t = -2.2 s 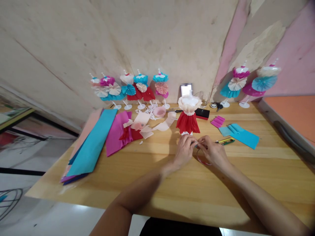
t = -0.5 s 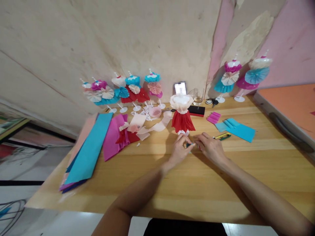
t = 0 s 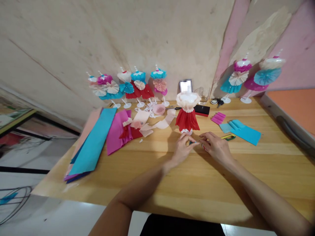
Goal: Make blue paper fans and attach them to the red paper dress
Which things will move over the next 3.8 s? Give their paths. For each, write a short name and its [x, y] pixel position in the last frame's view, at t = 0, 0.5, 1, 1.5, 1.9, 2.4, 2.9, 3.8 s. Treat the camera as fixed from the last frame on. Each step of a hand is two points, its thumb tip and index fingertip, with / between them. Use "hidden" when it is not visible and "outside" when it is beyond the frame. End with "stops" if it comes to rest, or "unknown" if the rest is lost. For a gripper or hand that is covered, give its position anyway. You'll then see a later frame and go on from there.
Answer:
blue pleated paper fan: [191, 142] [191, 141] [197, 143] [194, 145] [198, 142] [198, 144] [197, 146] [198, 147]
left hand: [199, 143]/[195, 143] [197, 141]/[196, 140] [196, 141]/[197, 140] [195, 141]/[198, 138] [196, 141]/[195, 136] [196, 141]/[196, 140] stops
right hand: [203, 140]/[201, 138] [203, 140]/[201, 137] [201, 140]/[201, 139] [201, 141]/[201, 140] [201, 140]/[201, 140] [202, 139]/[202, 140] [202, 140]/[202, 140] [202, 144]/[201, 144]

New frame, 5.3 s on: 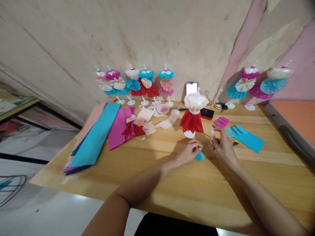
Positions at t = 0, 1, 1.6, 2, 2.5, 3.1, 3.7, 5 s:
blue pleated paper fan: [200, 156] [197, 157] [199, 157] [199, 157] [196, 158] [207, 155] [206, 150] [211, 151]
thin tape roll: [214, 138] [211, 141] [242, 112] [245, 116] [246, 122] stops
left hand: [203, 149]/[205, 148] [198, 143]/[196, 141] [200, 147]/[197, 136] [188, 136]/[188, 130] [190, 138]/[190, 133] [202, 148]/[205, 147] [204, 148]/[204, 148] [205, 149]/[205, 143]
right hand: [211, 138]/[213, 131] [202, 151]/[201, 142] [236, 119]/[238, 108] [241, 115]/[248, 113] [194, 151]/[203, 152] [206, 150]/[207, 152] [206, 151]/[205, 152] [208, 151]/[210, 148]

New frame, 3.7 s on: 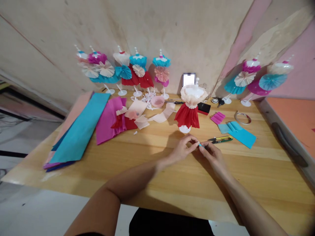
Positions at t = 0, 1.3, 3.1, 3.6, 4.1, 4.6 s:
blue pleated paper fan: [201, 146] [206, 147] [202, 142] [203, 146] [206, 152] [203, 147]
left hand: [199, 144]/[199, 144] [200, 145]/[201, 139] [200, 145]/[198, 144] [202, 147]/[199, 147] [205, 155]/[203, 151] [202, 147]/[199, 146]
right hand: [201, 148]/[200, 148] [203, 147]/[206, 144] [202, 148]/[203, 148] [206, 146]/[207, 148] [205, 147]/[205, 147] [205, 146]/[206, 145]

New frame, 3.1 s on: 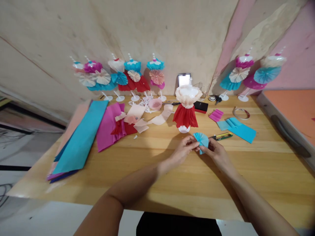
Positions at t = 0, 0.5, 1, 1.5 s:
blue pleated paper fan: [201, 141] [203, 145] [207, 150] [204, 145]
left hand: [200, 143]/[197, 143] [202, 146]/[199, 145] [206, 153]/[203, 149] [201, 146]/[199, 145]

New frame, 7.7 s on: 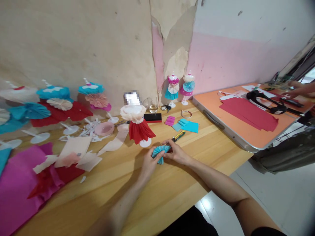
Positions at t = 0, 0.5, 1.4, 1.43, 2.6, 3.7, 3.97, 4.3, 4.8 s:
blue pleated paper fan: [160, 152] [161, 149] [160, 150] [160, 149] [161, 147] [163, 148] [159, 146] [146, 139] [135, 128]
left hand: [162, 151]/[160, 149] [160, 148]/[157, 144] [159, 149]/[157, 143] [160, 150]/[158, 143] [160, 149]/[159, 144] [159, 149]/[160, 149] [160, 150]/[159, 146] [147, 142]/[147, 139] [136, 132]/[139, 132]
right hand: [163, 155]/[163, 145] [163, 153]/[164, 143] [161, 151]/[162, 146] [161, 151]/[162, 146] [164, 146]/[166, 146] [162, 154]/[161, 147] [161, 149]/[162, 145] [149, 144]/[150, 137] [137, 131]/[144, 110]

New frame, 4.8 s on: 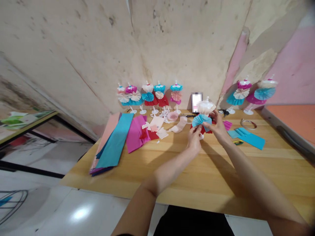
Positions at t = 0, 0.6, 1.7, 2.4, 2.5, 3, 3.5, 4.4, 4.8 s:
left hand: [202, 125]/[202, 126] [203, 124]/[202, 125] [203, 122]/[201, 124] [198, 120]/[197, 120] [199, 122]/[197, 121] [205, 127]/[200, 124] [203, 122]/[199, 116] [201, 116]/[195, 110] [202, 118]/[195, 108]
right hand: [204, 124]/[212, 109] [204, 124]/[209, 111] [203, 120]/[207, 109] [207, 120]/[212, 108] [211, 121]/[213, 111] [209, 127]/[209, 126] [206, 122]/[206, 121] [204, 116]/[214, 105] [204, 116]/[214, 103]

